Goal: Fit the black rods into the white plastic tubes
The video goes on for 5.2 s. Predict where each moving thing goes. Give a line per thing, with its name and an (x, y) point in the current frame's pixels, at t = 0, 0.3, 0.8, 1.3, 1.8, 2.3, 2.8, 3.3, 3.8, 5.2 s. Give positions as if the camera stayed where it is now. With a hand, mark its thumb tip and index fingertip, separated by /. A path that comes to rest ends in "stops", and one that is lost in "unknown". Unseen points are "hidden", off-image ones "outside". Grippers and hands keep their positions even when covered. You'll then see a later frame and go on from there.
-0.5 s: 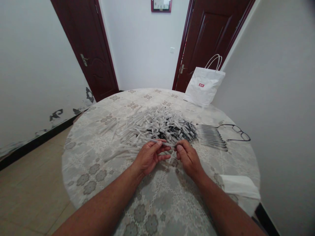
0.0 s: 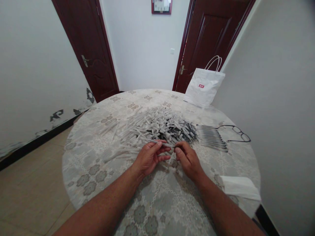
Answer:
translucent white pen tube: (163, 144) (163, 144) (163, 145) (164, 145) (169, 144) (198, 130) (206, 134) (191, 141) (184, 144) (181, 145)
small clear pen cap: hidden hidden hidden hidden hidden hidden hidden (169, 145) (169, 147) (162, 142)
left hand: (163, 143)/(165, 143) (163, 144)/(166, 144) (163, 143)/(165, 143) (165, 144)/(166, 146) (160, 142)/(160, 141) (174, 154)/(174, 152) (183, 158)/(184, 157) (172, 147)/(170, 145) (171, 151)/(172, 145) (162, 142)/(160, 140)
right hand: (177, 149)/(175, 151) (177, 148)/(176, 156) (177, 149)/(176, 155) (177, 149)/(178, 158) (181, 146)/(179, 150) (212, 133)/(211, 133) (220, 133)/(216, 135) (205, 137)/(200, 139) (200, 140)/(196, 142) (197, 142)/(194, 143)

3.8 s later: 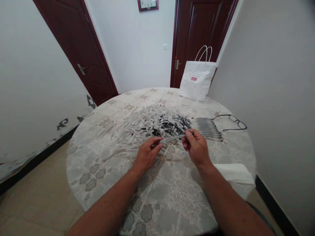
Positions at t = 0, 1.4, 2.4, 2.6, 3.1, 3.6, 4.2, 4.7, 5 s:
translucent white pen tube: (174, 138) (167, 140) (158, 140) (157, 140) (161, 141) (200, 138) (203, 137) stops
small clear pen cap: (160, 142) (153, 138) (153, 138) (153, 138) (157, 139) (194, 138) (198, 137) (199, 138) hidden
left hand: (162, 145)/(163, 140) (153, 138)/(152, 137) (153, 137)/(150, 139) (153, 137)/(151, 139) (157, 139)/(154, 140) (164, 145)/(164, 147) (165, 145)/(165, 149) (160, 142)/(159, 144) (154, 141)/(154, 141)
right hand: (187, 132)/(185, 134) (184, 135)/(183, 136) (174, 142)/(175, 140) (174, 141)/(174, 142) (173, 143)/(172, 143) (208, 141)/(206, 140) (214, 139)/(211, 138) (215, 138)/(213, 137) (207, 142)/(203, 140)

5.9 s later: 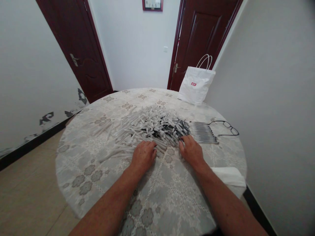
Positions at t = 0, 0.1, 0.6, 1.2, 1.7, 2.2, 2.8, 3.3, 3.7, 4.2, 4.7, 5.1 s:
thin black rod: hidden hidden (185, 139) (191, 139) (192, 139) (193, 140) (186, 147) (172, 159) (168, 153) (167, 148) (169, 139) (185, 132)
translucent white pen tube: hidden hidden hidden hidden hidden hidden (158, 146) (159, 147) (159, 155) (160, 151) (155, 149) (151, 144)
left hand: (155, 150)/(156, 148) (155, 150)/(156, 148) (156, 150)/(158, 148) (156, 151)/(159, 149) (156, 150)/(160, 149) (158, 151)/(159, 152) (161, 145)/(162, 142) (160, 142)/(160, 141) (162, 144)/(164, 144) (164, 145)/(163, 146) (159, 140)/(158, 142) (158, 142)/(155, 136)
right hand: (180, 142)/(181, 140) (183, 142)/(184, 140) (183, 141)/(185, 140) (189, 136)/(188, 135) (190, 138)/(189, 136) (191, 139)/(190, 136) (189, 141)/(187, 139) (168, 147)/(170, 147) (167, 151)/(166, 150) (169, 149)/(167, 149) (180, 139)/(179, 137) (196, 130)/(192, 131)

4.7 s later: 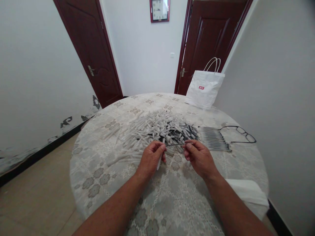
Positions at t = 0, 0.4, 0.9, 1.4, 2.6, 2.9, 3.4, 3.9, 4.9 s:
thin black rod: (176, 145) (193, 138) (191, 138) (187, 138) (179, 141) (175, 146) hidden hidden hidden
translucent white pen tube: (161, 155) (157, 149) (150, 142) (158, 143) (157, 142) (161, 144) (167, 148) (155, 141) (152, 142)
left hand: (165, 146)/(164, 147) (164, 148)/(161, 141) (155, 141)/(157, 143) (159, 142)/(158, 144) (159, 141)/(158, 141) (163, 144)/(163, 144) (168, 148)/(167, 148) (156, 141)/(155, 143) (156, 141)/(155, 143)
right hand: (187, 145)/(186, 143) (205, 136)/(201, 137) (203, 137)/(199, 137) (200, 138)/(196, 138) (194, 143)/(191, 139) (183, 151)/(178, 146) (179, 155)/(177, 153) (191, 146)/(188, 144) (191, 149)/(186, 147)

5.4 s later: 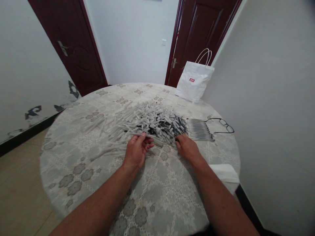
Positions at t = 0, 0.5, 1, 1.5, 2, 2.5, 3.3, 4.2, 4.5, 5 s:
translucent white pen tube: (142, 135) (146, 135) (148, 136) (150, 137) (153, 139) (154, 139) stops
left hand: (147, 134)/(145, 136) (150, 135)/(147, 136) (152, 136)/(149, 137) (153, 135)/(151, 137) (157, 138)/(155, 138) (157, 138)/(155, 139) (159, 140)/(157, 139) (160, 141)/(158, 141) stops
right hand: (177, 142)/(176, 141) (177, 144)/(175, 142) (177, 144)/(175, 142) (173, 140)/(170, 139) (168, 145)/(168, 144) (168, 145)/(167, 144) (168, 146)/(168, 142) (170, 142)/(170, 150) (169, 145)/(169, 144) (171, 143)/(170, 147)

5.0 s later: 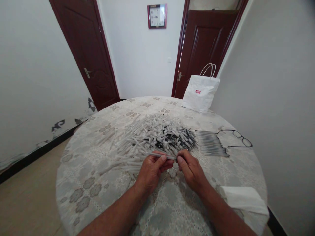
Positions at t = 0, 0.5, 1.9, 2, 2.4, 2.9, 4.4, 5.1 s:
translucent white pen tube: (162, 156) (162, 157) (186, 144) (199, 141) (197, 144) (194, 147) (180, 154) (176, 155)
small clear pen cap: hidden hidden hidden hidden hidden (177, 165) (165, 159) (160, 155)
left hand: (166, 156)/(165, 157) (166, 156)/(165, 157) (175, 165)/(174, 164) (177, 170)/(176, 168) (189, 176)/(188, 171) (176, 174)/(178, 173) (166, 160)/(165, 158) (159, 154)/(157, 155)
right hand: (179, 158)/(178, 163) (178, 160)/(177, 165) (203, 147)/(202, 145) (212, 144)/(212, 143) (213, 143)/(213, 142) (210, 143)/(208, 143) (195, 148)/(194, 149) (191, 152)/(189, 152)

